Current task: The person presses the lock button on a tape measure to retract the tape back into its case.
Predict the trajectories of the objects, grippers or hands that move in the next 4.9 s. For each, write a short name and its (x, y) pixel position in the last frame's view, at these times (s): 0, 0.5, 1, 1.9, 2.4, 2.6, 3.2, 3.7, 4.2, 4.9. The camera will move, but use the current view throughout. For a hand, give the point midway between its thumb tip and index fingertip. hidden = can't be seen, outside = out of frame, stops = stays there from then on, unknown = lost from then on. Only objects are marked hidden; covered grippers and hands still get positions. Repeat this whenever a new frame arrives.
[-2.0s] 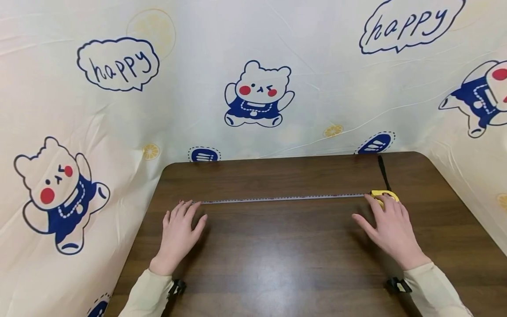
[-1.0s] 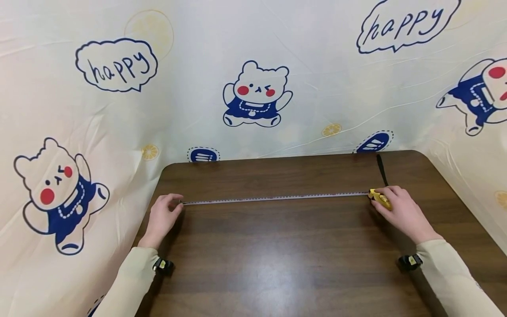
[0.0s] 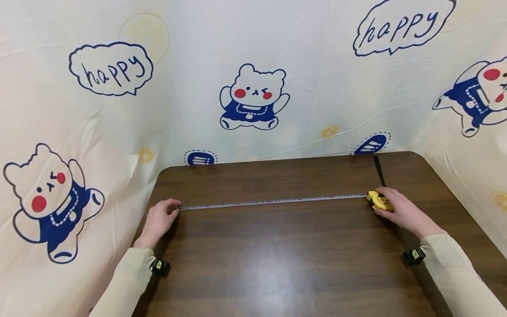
yellow tape measure: (379, 201) (381, 204) (384, 201) (381, 201) (381, 204) (380, 203) (378, 205) (376, 204) (374, 205) (370, 206)
left hand: (170, 207) (168, 212) (168, 207) (166, 207) (169, 208) (169, 208) (172, 208) (177, 208) (179, 209) (185, 209)
right hand: (369, 201) (367, 203) (370, 208) (370, 211) (366, 204) (365, 203) (364, 205) (362, 204) (361, 205) (356, 205)

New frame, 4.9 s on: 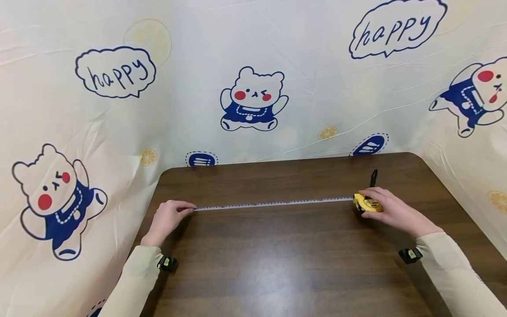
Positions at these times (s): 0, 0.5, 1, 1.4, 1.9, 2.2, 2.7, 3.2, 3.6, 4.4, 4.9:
yellow tape measure: (368, 204) (364, 205) (362, 205) (360, 205) (359, 206) (357, 207) (354, 207) (351, 208) (347, 207) (343, 208) (339, 209)
left hand: (186, 209) (189, 209) (192, 209) (194, 209) (199, 208) (200, 208) (203, 208) (206, 209) (207, 209) (213, 209) (218, 209)
right hand: (354, 205) (351, 206) (349, 206) (346, 206) (344, 206) (343, 206) (340, 207) (337, 207) (334, 207) (329, 207) (326, 208)

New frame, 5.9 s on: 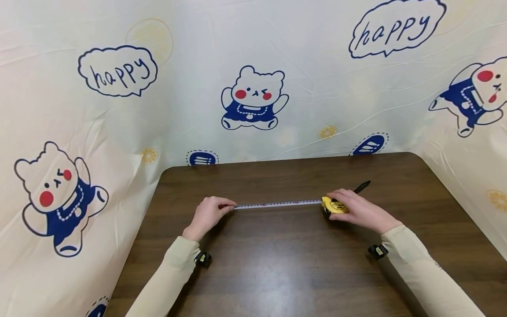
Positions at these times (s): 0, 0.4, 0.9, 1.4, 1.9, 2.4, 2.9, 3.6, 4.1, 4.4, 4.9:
yellow tape measure: (335, 207) (332, 208) (328, 209) (325, 210) (323, 211) (319, 210) (316, 211) (312, 213) (308, 214) (306, 215) (303, 216)
left hand: (227, 207) (230, 207) (234, 208) (239, 208) (243, 208) (246, 208) unknown
right hand: (321, 207) (318, 208) (314, 209) (312, 210) (310, 211) (306, 211) (303, 212) (299, 214) (295, 215) (292, 216) unknown

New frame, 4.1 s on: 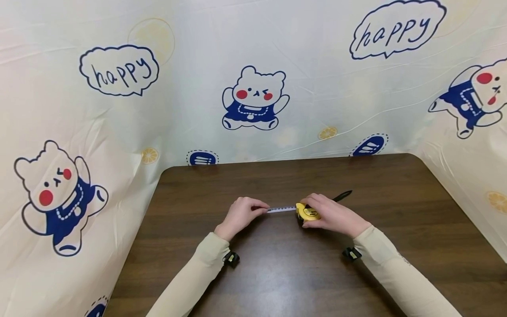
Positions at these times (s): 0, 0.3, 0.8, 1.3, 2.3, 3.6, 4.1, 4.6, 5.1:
yellow tape measure: (308, 214) (306, 216) (303, 216) (300, 218) (299, 219) hidden (323, 211) (327, 198) (347, 193)
left hand: (261, 209) (264, 211) (269, 211) (274, 212) (275, 212) (236, 216) (220, 213) (216, 213) (212, 211)

